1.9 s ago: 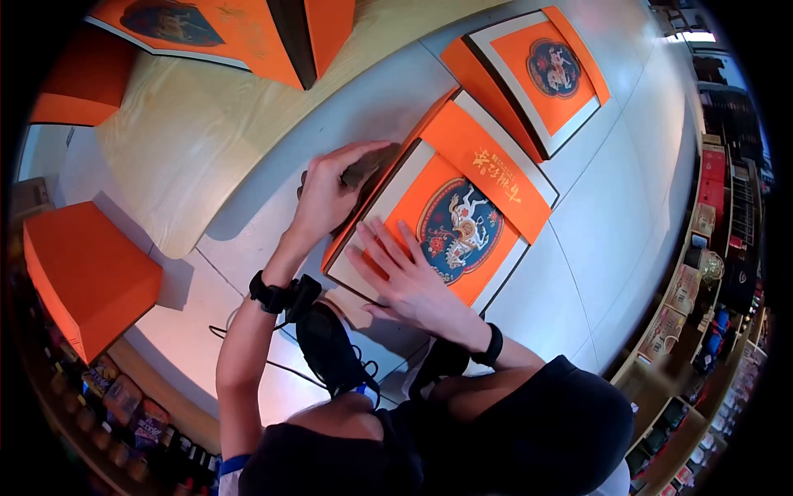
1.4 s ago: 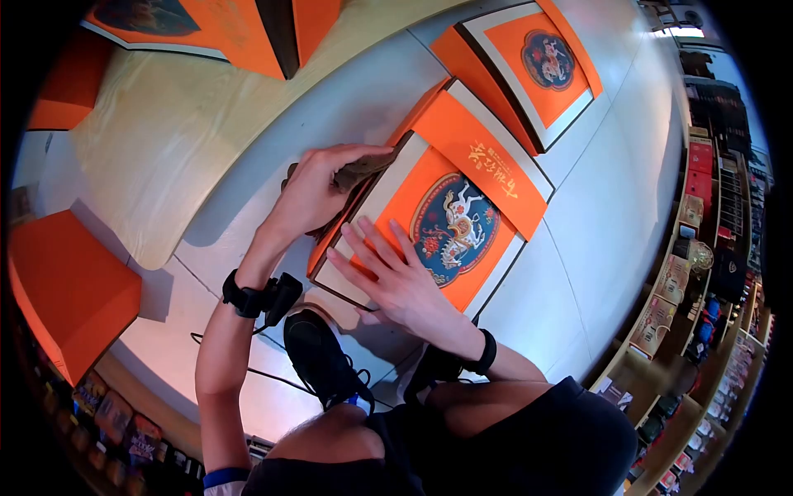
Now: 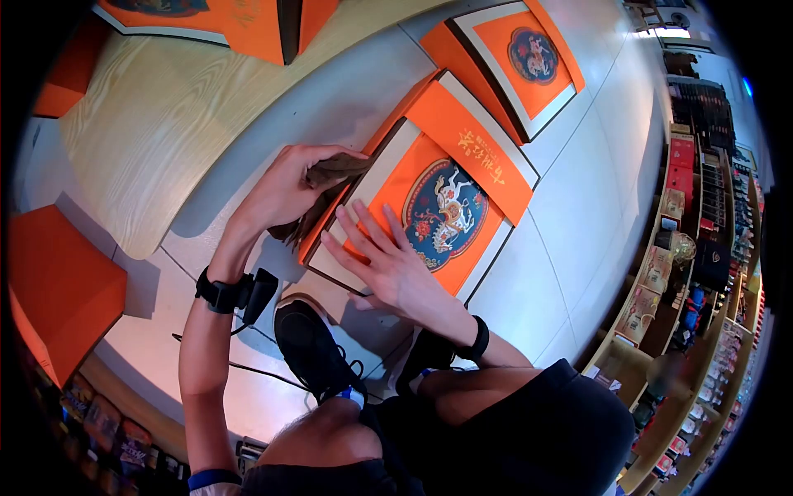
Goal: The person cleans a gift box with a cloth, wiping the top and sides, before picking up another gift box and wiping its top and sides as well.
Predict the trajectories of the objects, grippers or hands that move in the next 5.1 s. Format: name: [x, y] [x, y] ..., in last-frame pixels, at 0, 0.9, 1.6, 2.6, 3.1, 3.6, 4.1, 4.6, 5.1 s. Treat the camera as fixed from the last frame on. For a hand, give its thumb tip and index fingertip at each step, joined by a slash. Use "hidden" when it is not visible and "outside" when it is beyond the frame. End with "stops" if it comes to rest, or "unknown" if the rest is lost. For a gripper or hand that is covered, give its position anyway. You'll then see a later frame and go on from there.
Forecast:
brown cleaning cloth: [322, 182] [316, 195] [310, 203] [294, 227] [289, 237] [283, 246] [278, 254] [271, 265] [264, 280]
left hand: [338, 181]/[365, 154] [328, 195]/[356, 164] [318, 205]/[350, 175] [304, 233]/[330, 201] [298, 240]/[320, 212] [294, 251]/[315, 222] [294, 260]/[312, 229] [286, 271]/[306, 239] [274, 287]/[296, 256]

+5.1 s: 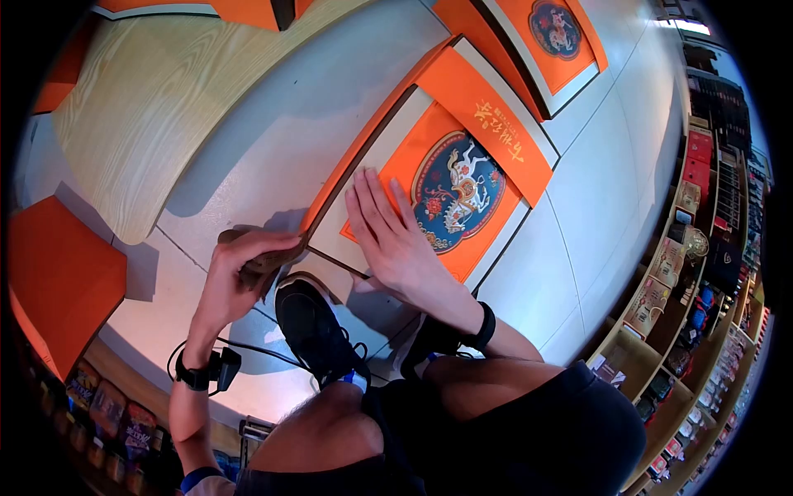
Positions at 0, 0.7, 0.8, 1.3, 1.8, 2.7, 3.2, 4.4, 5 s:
brown cleaning cloth: [261, 262] [305, 159] [309, 146] [342, 129] [339, 135] [321, 156] [320, 162] [328, 163] [314, 185]
left hand: [272, 268]/[295, 235] [313, 140]/[323, 109] [323, 123]/[332, 94] [363, 111]/[374, 89] [361, 122]/[377, 100] [344, 128]/[349, 111] [345, 134]/[347, 120] [314, 165]/[342, 140] [311, 183]/[342, 154]

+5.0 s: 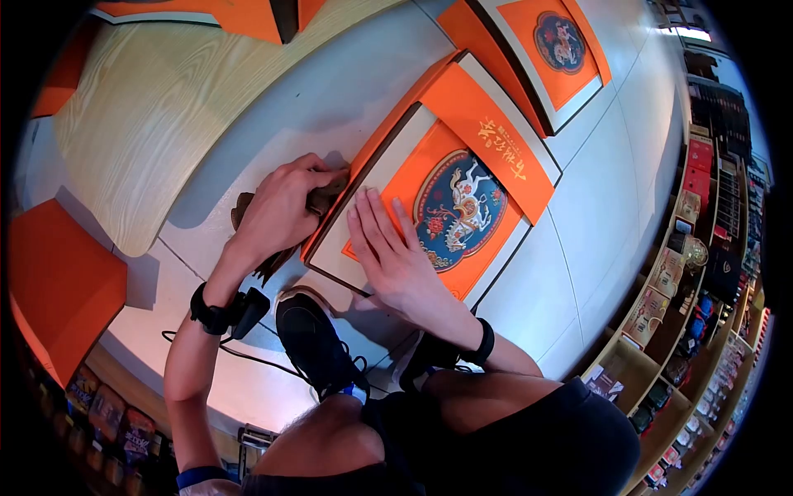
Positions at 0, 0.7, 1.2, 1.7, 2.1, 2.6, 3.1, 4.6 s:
brown cleaning cloth: [316, 202] [277, 238] [310, 189] [326, 184] [326, 186] [324, 192] [318, 203] [358, 138]
left hand: [313, 200]/[344, 171] [290, 217]/[306, 191] [315, 171]/[332, 142] [320, 180]/[340, 154] [312, 185]/[331, 162] [317, 191]/[331, 167] [319, 202]/[335, 170] [354, 127]/[368, 104]

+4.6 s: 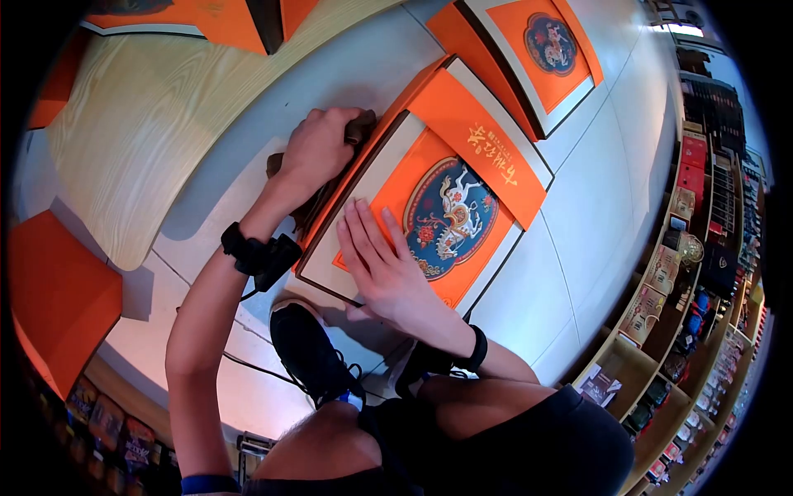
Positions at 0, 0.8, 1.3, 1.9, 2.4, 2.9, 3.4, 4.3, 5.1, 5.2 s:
brown cleaning cloth: [347, 146] [325, 173] [321, 179] [326, 182] [318, 180] [368, 108] [410, 70] [409, 73] [400, 85] [397, 87]
left hand: [343, 136]/[357, 112] [353, 136]/[352, 121] [354, 143]/[354, 125] [349, 145]/[360, 128] [337, 152]/[348, 127] [372, 96]/[402, 63] [420, 68]/[440, 39] [403, 70]/[442, 51] [392, 84]/[427, 59] [395, 88]/[428, 62]

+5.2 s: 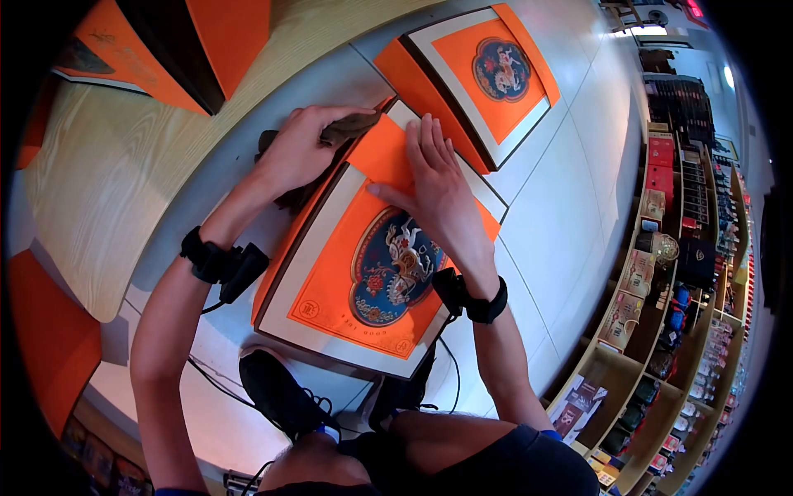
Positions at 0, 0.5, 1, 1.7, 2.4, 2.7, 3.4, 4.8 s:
brown cleaning cloth: [338, 136] [328, 149] [317, 167] [299, 196] [261, 251] [262, 264] [248, 248] [342, 128]
left hand: [337, 137]/[368, 107] [332, 151]/[366, 118] [325, 168]/[350, 133] [315, 194]/[337, 159] [279, 226]/[299, 193] [312, 253]/[303, 222] [298, 226]/[280, 197] [343, 123]/[375, 96]

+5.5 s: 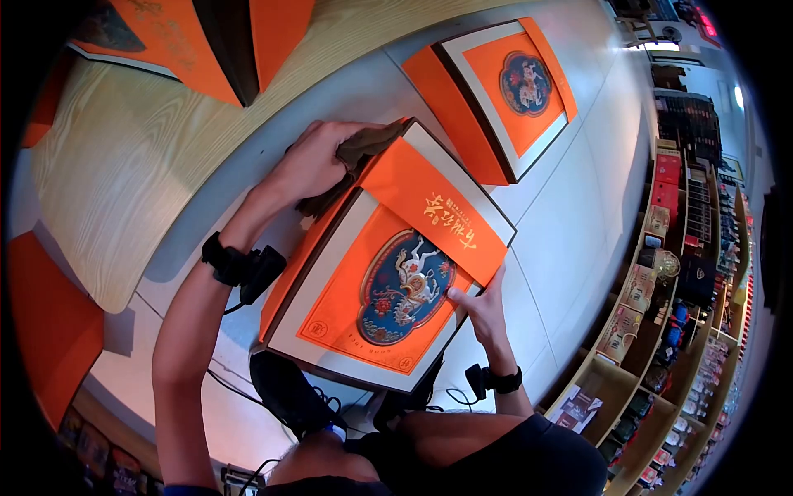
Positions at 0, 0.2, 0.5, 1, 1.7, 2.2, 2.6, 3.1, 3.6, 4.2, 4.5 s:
brown cleaning cloth: [353, 156] [347, 161] [338, 171] [320, 193] [346, 156] [332, 173] [319, 186] [315, 199] [311, 206] [315, 217] [311, 228]
left hand: [347, 154]/[384, 123] [351, 159]/[380, 127] [333, 176]/[372, 139] [324, 203]/[354, 168] [358, 133]/[364, 113] [344, 138]/[369, 123] [340, 145]/[354, 136] [341, 162]/[345, 153] [338, 173]/[346, 160] [339, 184]/[343, 168] [333, 199]/[340, 178]

